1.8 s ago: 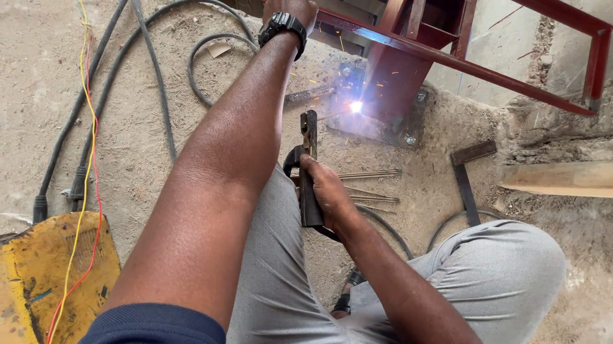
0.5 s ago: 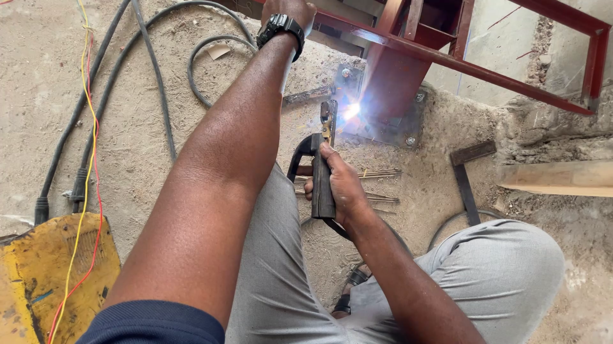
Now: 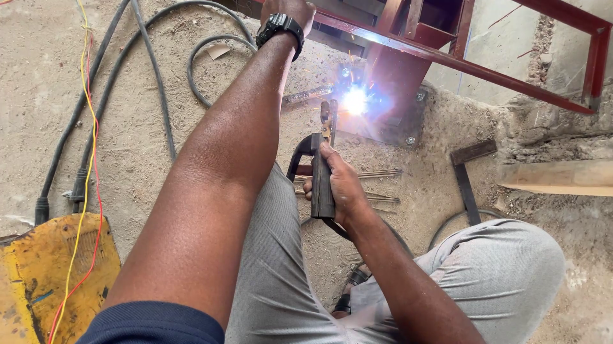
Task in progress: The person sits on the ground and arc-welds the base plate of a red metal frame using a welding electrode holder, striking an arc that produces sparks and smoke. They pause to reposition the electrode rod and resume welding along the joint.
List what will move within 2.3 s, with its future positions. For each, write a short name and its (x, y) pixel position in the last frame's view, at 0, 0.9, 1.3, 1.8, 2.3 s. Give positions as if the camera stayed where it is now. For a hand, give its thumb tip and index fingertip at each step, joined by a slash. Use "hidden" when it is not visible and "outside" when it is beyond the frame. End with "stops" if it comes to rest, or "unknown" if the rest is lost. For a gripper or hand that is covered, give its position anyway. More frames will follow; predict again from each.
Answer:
black welding electrode holder with clamped rod: (323, 167) (323, 165) (323, 163) (331, 163) (397, 180)
right hand: (327, 146)/(315, 158) (328, 143)/(311, 151) (329, 142)/(312, 148) (328, 149)/(320, 157) (415, 212)/(413, 190)

